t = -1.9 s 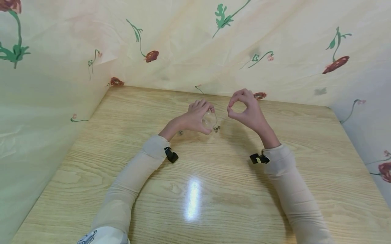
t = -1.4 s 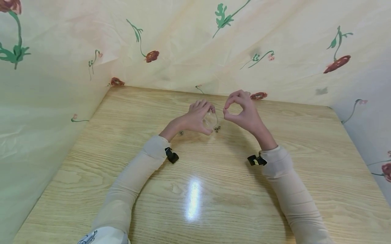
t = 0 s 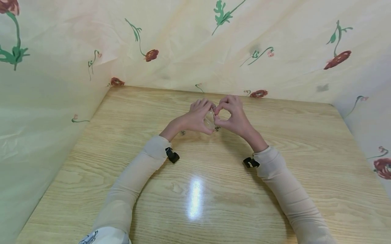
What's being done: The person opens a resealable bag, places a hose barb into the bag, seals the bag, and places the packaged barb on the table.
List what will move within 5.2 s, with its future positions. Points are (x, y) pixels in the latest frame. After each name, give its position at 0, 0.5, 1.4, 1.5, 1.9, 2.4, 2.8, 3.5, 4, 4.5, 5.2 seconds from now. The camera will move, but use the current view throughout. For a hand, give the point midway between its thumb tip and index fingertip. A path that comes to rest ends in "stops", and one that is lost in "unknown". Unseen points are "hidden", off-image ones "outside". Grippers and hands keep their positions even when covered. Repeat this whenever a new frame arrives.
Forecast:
right hand: (222, 116) (221, 117) (221, 116) (222, 115) (226, 112) (233, 116) (233, 122) (228, 126) (227, 127) (227, 128) (228, 130)

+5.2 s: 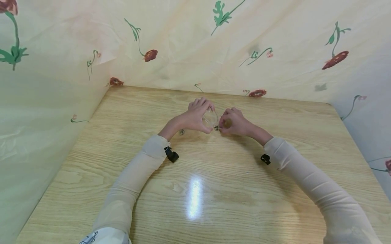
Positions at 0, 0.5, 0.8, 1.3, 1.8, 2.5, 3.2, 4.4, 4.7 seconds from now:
small metal hose barb: (219, 127) (220, 128) (221, 128) (224, 127) (228, 122) (229, 119) (230, 116) (221, 113) (219, 114)
right hand: (227, 130) (227, 131) (229, 131) (232, 128) (236, 124) (237, 119) (237, 115) (229, 114) (226, 115)

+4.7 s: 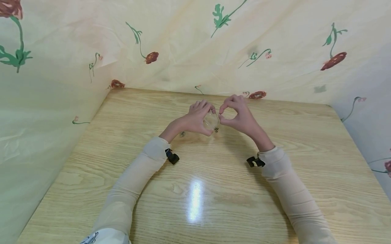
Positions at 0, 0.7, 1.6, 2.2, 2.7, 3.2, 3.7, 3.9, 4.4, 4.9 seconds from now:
right hand: (226, 116) (224, 117) (222, 117) (222, 118) (222, 118) (226, 117) (231, 119) (231, 122) (229, 127) (226, 130)

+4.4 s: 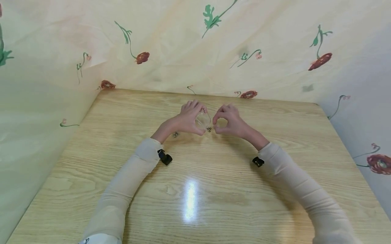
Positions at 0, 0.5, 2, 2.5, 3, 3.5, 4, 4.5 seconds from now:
small metal hose barb: hidden hidden (211, 130) (212, 131) (214, 130) (216, 128) (218, 125) (219, 121)
right hand: (221, 127) (218, 130) (218, 134) (219, 135) (221, 133) (223, 130) (226, 126) (227, 122)

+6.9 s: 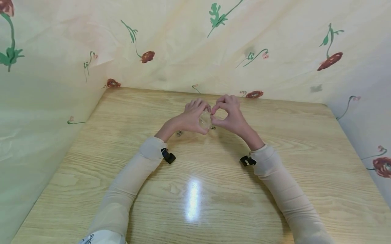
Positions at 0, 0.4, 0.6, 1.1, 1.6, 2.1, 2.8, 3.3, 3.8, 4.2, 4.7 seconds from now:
right hand: (219, 116) (218, 117) (217, 117) (216, 117) (216, 117) (216, 116) (224, 116) (227, 118) (226, 124) (224, 127) (223, 129)

